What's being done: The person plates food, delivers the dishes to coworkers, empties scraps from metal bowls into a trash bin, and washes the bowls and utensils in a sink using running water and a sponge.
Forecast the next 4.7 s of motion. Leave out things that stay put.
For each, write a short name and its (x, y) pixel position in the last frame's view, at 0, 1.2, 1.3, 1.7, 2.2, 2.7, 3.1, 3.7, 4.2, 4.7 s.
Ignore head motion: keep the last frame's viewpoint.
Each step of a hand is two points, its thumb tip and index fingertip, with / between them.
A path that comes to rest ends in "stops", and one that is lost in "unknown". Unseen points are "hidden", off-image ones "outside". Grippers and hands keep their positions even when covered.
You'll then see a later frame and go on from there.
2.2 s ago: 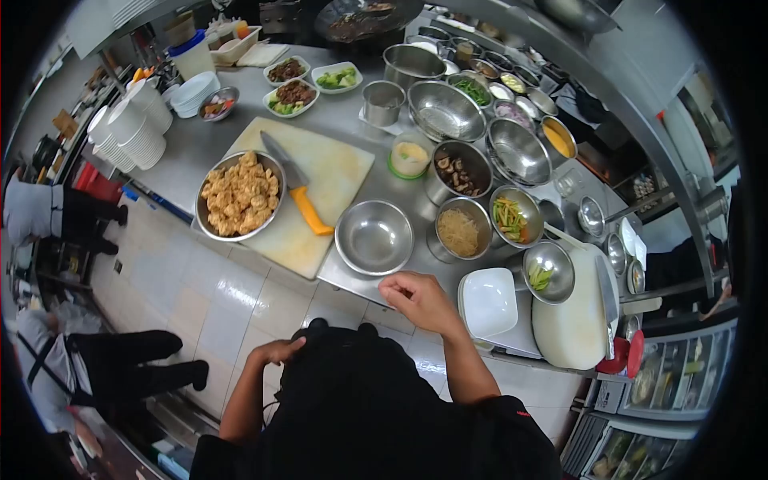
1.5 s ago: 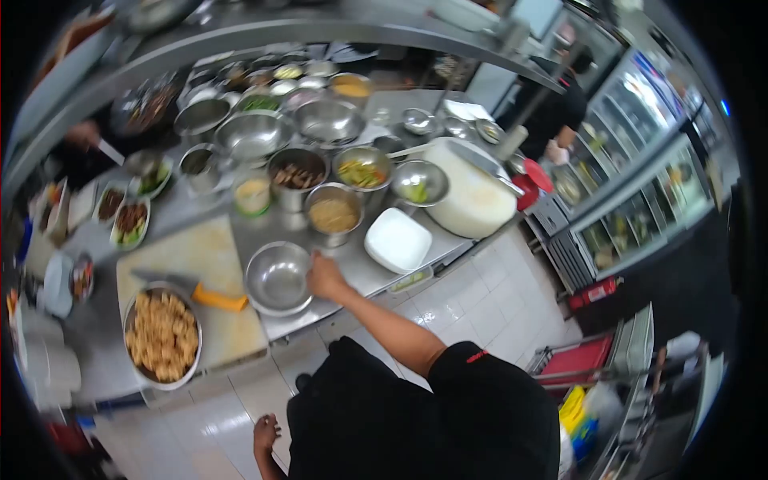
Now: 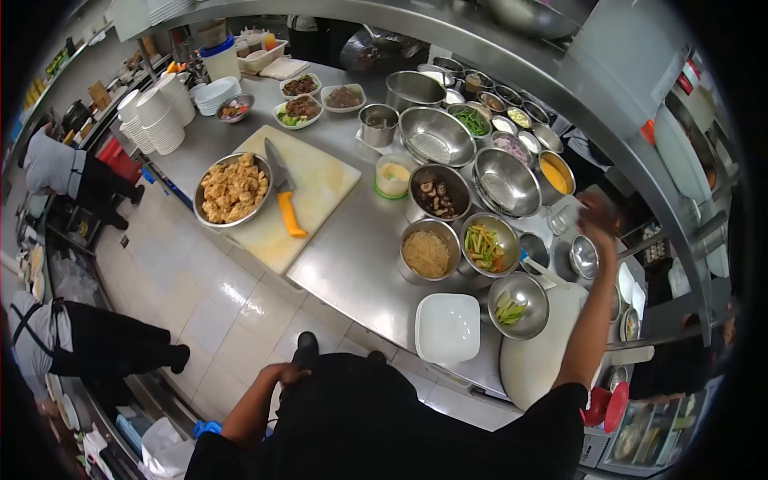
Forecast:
metal tongs: hidden (388, 120) (386, 133) (332, 177) (355, 261) (349, 265) (353, 262) (369, 254) (363, 254) (323, 209)
left hand: (313, 374)/(308, 375) (216, 310)/(215, 321) (196, 290)/(197, 300) (52, 284)/(36, 261) unknown
right hand: (582, 212)/(580, 198) (397, 123)/(393, 126) (393, 141)/(388, 142) (327, 215)/(317, 197) (339, 284)/(344, 291) (337, 283)/(341, 294) (342, 280)/(345, 292) (357, 272)/(359, 277) (355, 273)/(355, 280) (322, 234)/(328, 244)

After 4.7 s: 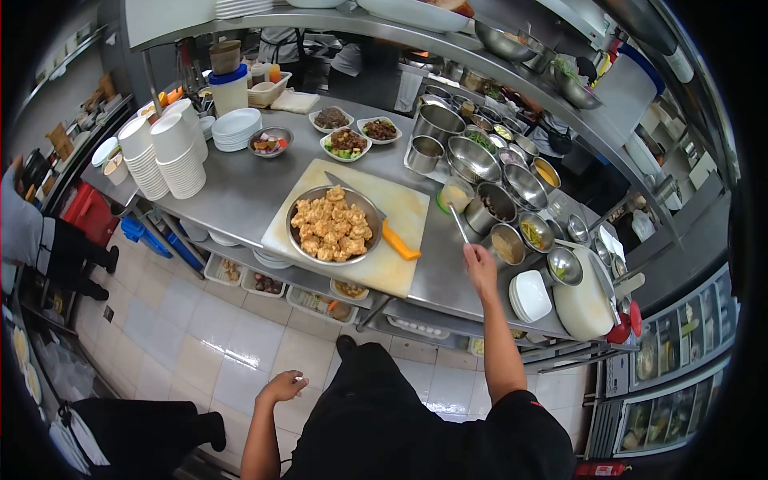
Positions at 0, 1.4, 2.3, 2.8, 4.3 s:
metal tongs: (460, 227) (388, 112) (361, 132) (357, 137) (351, 97)
left hand: (307, 383)/(298, 375) (281, 227)/(288, 240) (275, 229)/(279, 237) (274, 230)/(278, 237) (268, 235)/(271, 242)
right hand: (470, 245)/(465, 254) (397, 116)/(404, 124) (367, 136)/(376, 140) (366, 141)/(375, 146) (360, 102)/(367, 107)

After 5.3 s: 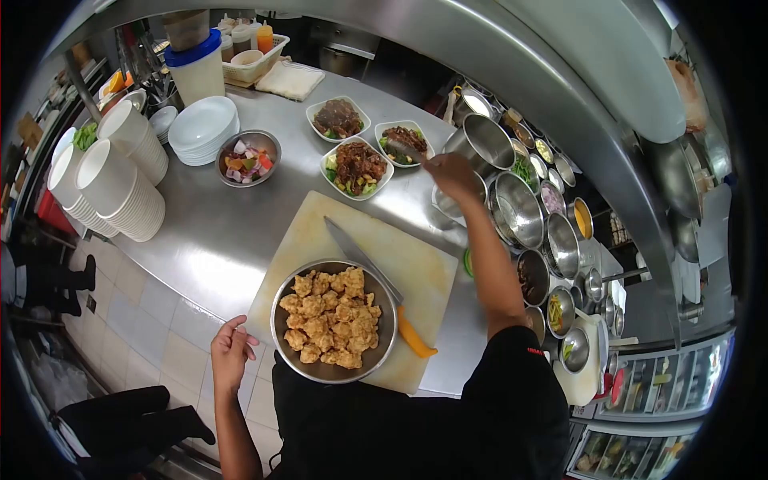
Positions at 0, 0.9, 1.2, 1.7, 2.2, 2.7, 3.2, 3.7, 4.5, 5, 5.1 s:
metal tongs: (409, 152) (365, 170) (370, 145) (377, 135) (351, 127) (473, 149) (428, 179) (370, 140) (379, 172) (412, 153) (421, 148)
right hand: (426, 161)/(434, 173) (375, 175)/(389, 181) (383, 149)/(394, 152) (391, 144)/(403, 148) (357, 131)/(370, 132) (495, 168)/(499, 181) (448, 192)/(454, 200) (379, 151)/(394, 159) (395, 180)/(408, 183) (430, 163)/(438, 171) (439, 156)/(445, 167)

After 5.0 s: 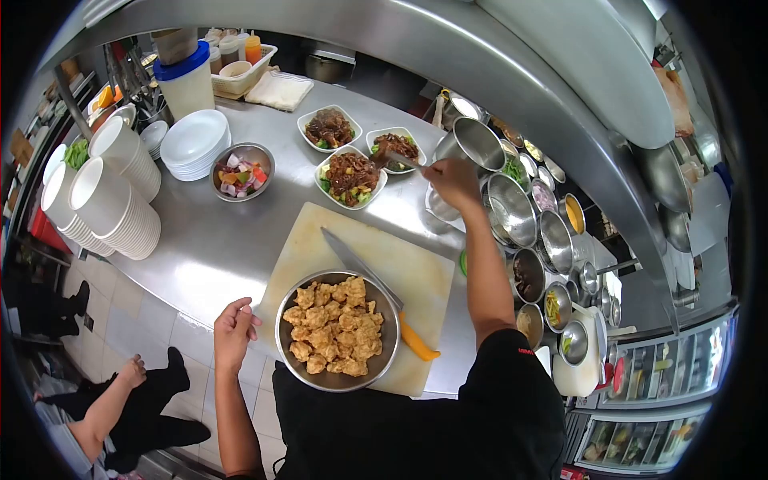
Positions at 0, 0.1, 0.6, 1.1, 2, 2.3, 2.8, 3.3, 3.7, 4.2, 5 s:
metal tongs: (406, 161) (414, 155) (377, 174) (353, 136) (423, 148) (412, 158) (476, 157) (456, 198) (468, 206) stops
larger white dish of beef and broccoli: (350, 178) (350, 178) (350, 178) (350, 178) (350, 178) (350, 178) (350, 178) (350, 178) (351, 178) (346, 175) (168, 309)
small white dish of beef and broccoli: (395, 150) (395, 150) (395, 150) (395, 150) (395, 150) (395, 150) (395, 150) (395, 150) (395, 150) (395, 151) (304, 152)
left hand: (248, 307)/(252, 301) (250, 306)/(253, 301) (250, 310)/(253, 305) (248, 304)/(252, 299) (247, 296)/(250, 292) (267, 281)/(269, 276) (265, 250)/(270, 237) (302, 192)/(301, 189) (321, 172)/(325, 180) (315, 178)/(316, 188) (146, 333)/(156, 326)
right hand: (425, 171)/(432, 178) (433, 164)/(439, 174) (394, 180)/(406, 186) (369, 141)/(380, 148) (431, 149)/(438, 149) (423, 158)/(434, 162) (486, 165)/(492, 172) (472, 189)/(480, 193) (406, 171)/(400, 178) (392, 169)/(389, 166) (356, 169)/(349, 170)

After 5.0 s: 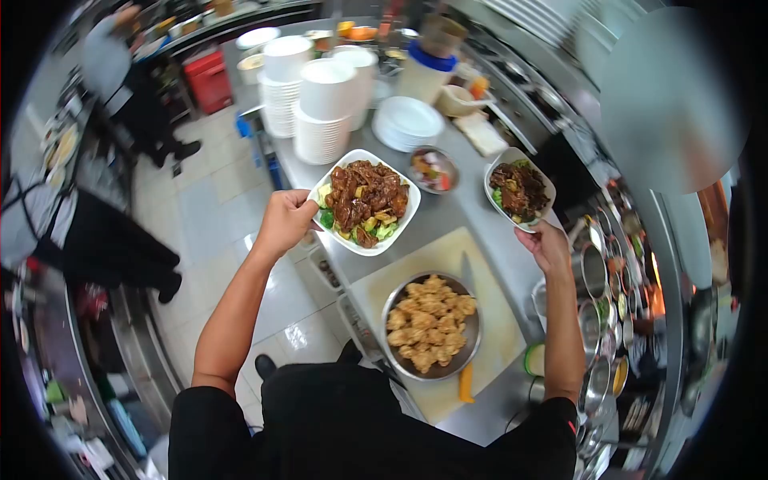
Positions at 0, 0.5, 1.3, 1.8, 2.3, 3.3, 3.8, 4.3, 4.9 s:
larger white dish of beef and broccoli: (365, 202) (157, 326) (90, 399) (69, 387) (56, 371) stops
small white dish of beef and broccoli: (518, 188) (176, 263) (57, 355) (41, 341) stops
small white dish of beef and broccoli: (504, 188) (504, 188) (504, 188) (504, 188) (504, 188) (504, 188) (503, 189) (521, 202) (261, 232)
left hand: (318, 201)/(328, 205) (149, 353)/(153, 344) (108, 423)/(106, 416) (84, 405)/(84, 400) (69, 382)/(74, 384) (268, 358)/(261, 346) (276, 364)/(267, 355) (279, 355)/(273, 344) (243, 361)/(241, 351)
right hand: (533, 223)/(527, 222) (223, 267)/(218, 267) (67, 348)/(69, 349) (54, 332)/(59, 335) (135, 375)/(141, 375) (529, 219)/(523, 221) (518, 205)/(513, 207) (534, 226)/(529, 225) (293, 249)/(281, 246)

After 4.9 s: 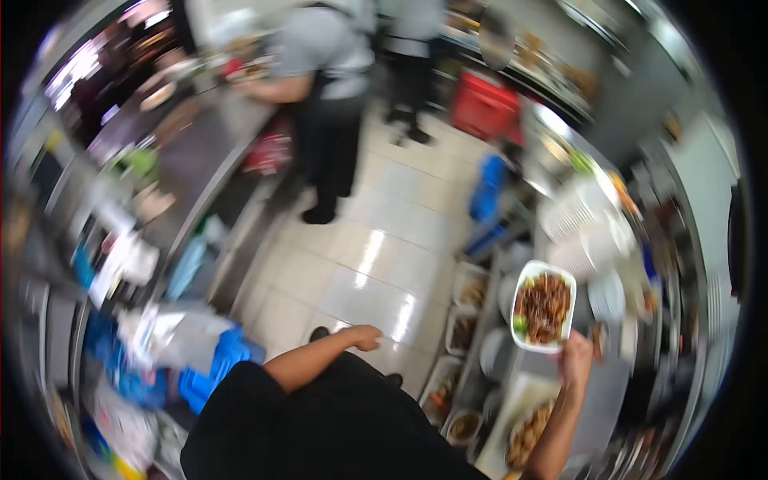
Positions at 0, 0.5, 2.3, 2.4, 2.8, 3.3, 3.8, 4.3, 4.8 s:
small white dish of beef and broccoli: (544, 306) (221, 176) hidden hidden hidden hidden hidden hidden hidden
steel bowl of fried chicken pieces: (532, 434) (532, 434) (532, 434) (534, 432) (578, 434) (594, 424) (610, 423) stops
left hand: (378, 347)/(379, 336) (268, 323)/(268, 319) (522, 426)/(520, 424) (522, 418)/(523, 416) (571, 420)/(572, 420) (594, 419)/(591, 419) (594, 447)/(590, 443) outside outside
right hand: (564, 339)/(555, 329) (245, 178)/(241, 184) outside outside outside outside outside outside outside

